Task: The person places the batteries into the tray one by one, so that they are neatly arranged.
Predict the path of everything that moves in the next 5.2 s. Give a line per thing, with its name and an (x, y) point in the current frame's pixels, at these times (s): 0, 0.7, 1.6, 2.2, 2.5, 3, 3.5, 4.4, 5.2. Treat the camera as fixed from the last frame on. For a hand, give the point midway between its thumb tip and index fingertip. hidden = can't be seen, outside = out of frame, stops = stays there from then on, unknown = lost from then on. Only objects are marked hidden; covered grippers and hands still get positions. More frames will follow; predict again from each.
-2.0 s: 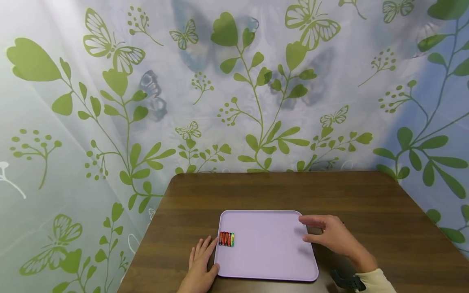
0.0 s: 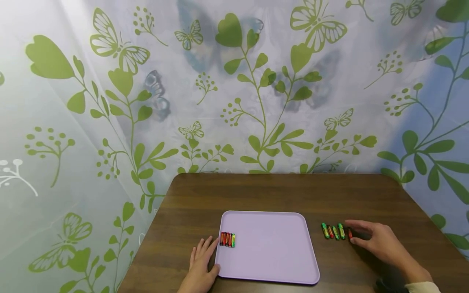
red and black battery: (350, 234) (319, 231) (270, 226) (246, 229) (238, 237) (235, 239) stops
right hand: (351, 234) (321, 231) (271, 226) (248, 229) (240, 237) (236, 240) (236, 240) (269, 232) (317, 232)

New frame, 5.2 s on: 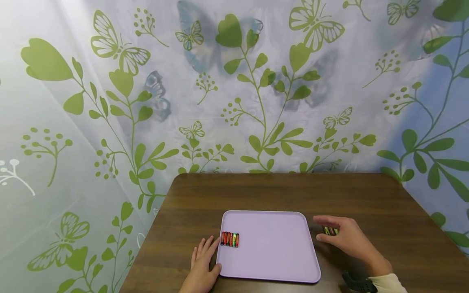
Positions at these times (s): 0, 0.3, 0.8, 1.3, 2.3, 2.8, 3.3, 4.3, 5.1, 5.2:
green and yellow battery: (342, 230) (342, 230) (342, 230) (343, 230) (298, 227) (272, 230) (248, 236) (241, 238) stops
right hand: (319, 229) (337, 231) (344, 231) (344, 232) (301, 227) (274, 231) (251, 237) (243, 239) (263, 233) (268, 232)

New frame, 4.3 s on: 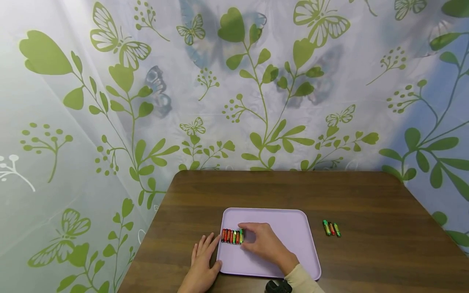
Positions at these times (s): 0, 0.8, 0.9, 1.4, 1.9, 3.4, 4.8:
green and yellow battery: (337, 230) (337, 230) (337, 230) (337, 230) hidden (337, 229) (295, 229)
right hand: (243, 237) (264, 231) (269, 230) (287, 225) (316, 226) (337, 230) (296, 230)

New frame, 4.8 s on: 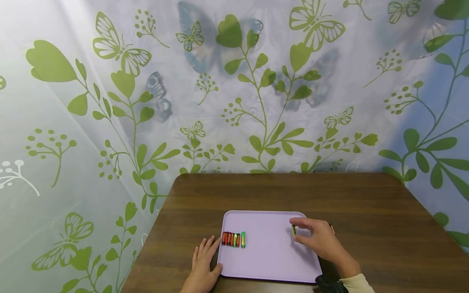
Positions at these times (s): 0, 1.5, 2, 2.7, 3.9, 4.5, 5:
green and yellow battery: (295, 230) (247, 238) stops
right hand: (295, 231) (248, 239) (245, 240) (255, 235) (320, 227) (335, 230) (334, 231)

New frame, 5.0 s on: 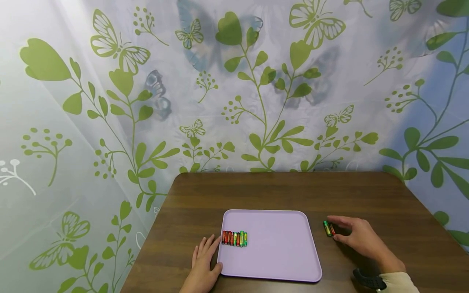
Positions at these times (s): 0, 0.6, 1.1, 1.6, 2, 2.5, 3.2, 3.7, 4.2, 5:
red and black battery: (332, 230) (335, 230) (325, 227) (303, 224) (283, 223) (262, 229) (250, 238) stops
right hand: (334, 230) (335, 230) (326, 227) (304, 224) (284, 224) (263, 230) (250, 239) (250, 239) (262, 236) (293, 229)

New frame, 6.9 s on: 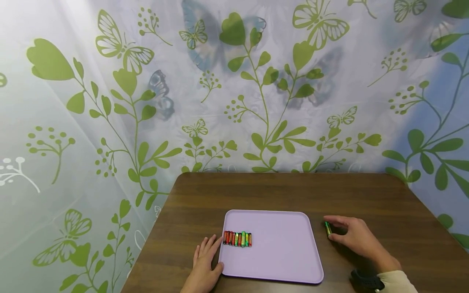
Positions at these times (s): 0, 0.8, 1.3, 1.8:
green and yellow battery: (328, 229) (300, 229) (271, 229) (255, 237)
right hand: (329, 228) (303, 230) (274, 230) (257, 238)

